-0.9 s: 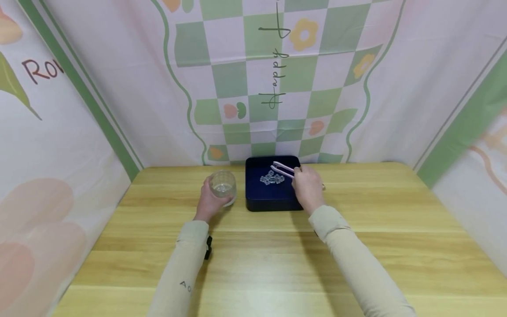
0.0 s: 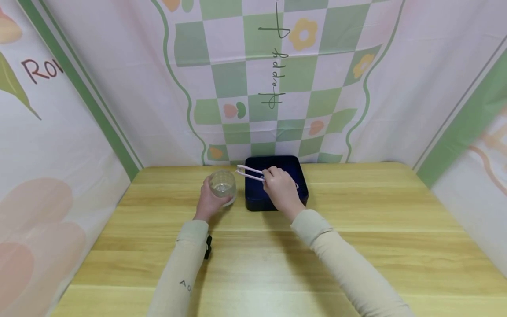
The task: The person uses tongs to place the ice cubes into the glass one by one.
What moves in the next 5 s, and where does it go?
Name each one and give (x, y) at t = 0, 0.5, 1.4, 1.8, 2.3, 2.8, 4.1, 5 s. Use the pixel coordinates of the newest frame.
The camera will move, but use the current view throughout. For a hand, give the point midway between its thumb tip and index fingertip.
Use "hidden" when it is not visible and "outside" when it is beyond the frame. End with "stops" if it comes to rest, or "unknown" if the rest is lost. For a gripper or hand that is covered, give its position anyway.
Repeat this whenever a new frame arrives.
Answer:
pink tongs: (253, 174) (239, 181) (254, 173) (275, 169) (288, 176) (285, 180) (285, 182) (286, 178)
clear ice cube: (238, 168) (223, 178) hidden hidden hidden hidden hidden hidden
right hand: (275, 176) (259, 182) (274, 175) (295, 172) (308, 181) (305, 184) (305, 189) (306, 182)

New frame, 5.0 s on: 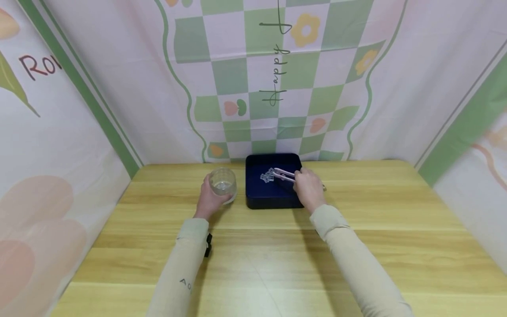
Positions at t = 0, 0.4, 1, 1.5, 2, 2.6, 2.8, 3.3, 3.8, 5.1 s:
pink tongs: (287, 176) (282, 169) (258, 169) (242, 180) (243, 180) (271, 171) (281, 170) (290, 176) stops
clear ice cube: (273, 171) (267, 164) (242, 164) (227, 176) hidden hidden hidden hidden hidden hidden
right hand: (307, 180) (302, 173) (279, 172) (263, 180) (264, 181) (290, 174) (300, 176) (311, 182) stops

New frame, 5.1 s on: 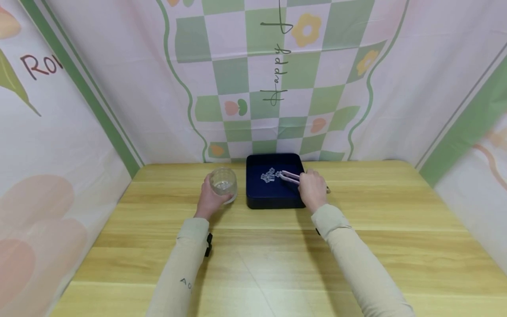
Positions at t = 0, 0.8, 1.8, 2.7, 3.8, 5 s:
pink tongs: (293, 178) (287, 175) (281, 171) (251, 173) (246, 178) (278, 179)
clear ice cube: (282, 175) (272, 170) (265, 165) (233, 169) hidden hidden
right hand: (313, 184) (307, 179) (300, 173) (271, 175) (266, 178) (297, 180)

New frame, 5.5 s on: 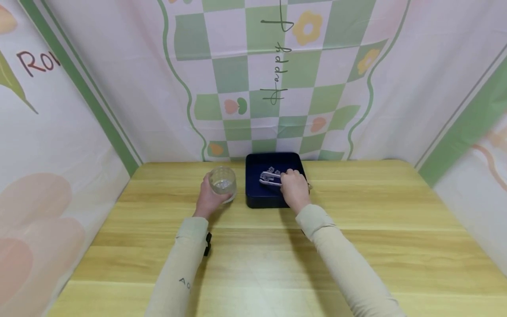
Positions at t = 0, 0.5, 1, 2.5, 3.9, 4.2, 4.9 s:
pink tongs: (274, 180) (274, 181) (277, 182) (277, 169) (241, 178) (246, 175) (282, 170)
clear ice cube: (264, 179) (264, 179) (266, 179) (262, 163) hidden hidden hidden
right hand: (293, 182) (294, 187) (297, 187) (296, 172) (262, 180) (266, 177) (301, 174)

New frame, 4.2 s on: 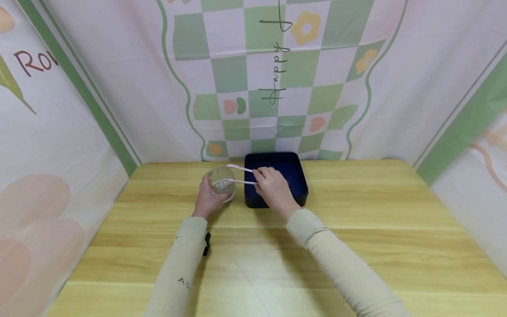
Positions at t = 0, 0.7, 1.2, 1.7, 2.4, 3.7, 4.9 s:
pink tongs: (245, 175) (281, 170) (284, 175) (281, 177) (283, 179) (264, 169) (243, 179)
clear ice cube: (271, 177) (271, 177) (271, 177) (271, 177) (271, 178) (248, 164) hidden
right hand: (265, 176) (300, 173) (305, 179) (301, 181) (302, 185) (285, 173) (263, 182)

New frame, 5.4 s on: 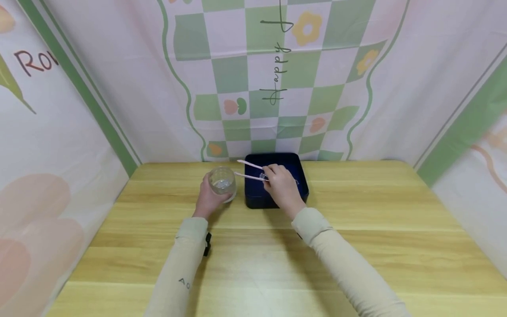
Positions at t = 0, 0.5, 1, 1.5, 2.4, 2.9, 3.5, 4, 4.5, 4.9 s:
pink tongs: (255, 172) (280, 167) (287, 174) (287, 176) (285, 177) (288, 171) (275, 165) (260, 166) (242, 176) (241, 178)
clear ice cube: (277, 173) (277, 173) (277, 173) (277, 173) (276, 173) (276, 167) (260, 157) (243, 160) (224, 171) (225, 176)
right hand: (274, 174) (299, 172) (307, 180) (305, 182) (304, 184) (308, 179) (296, 169) (281, 170) (263, 177) (262, 180)

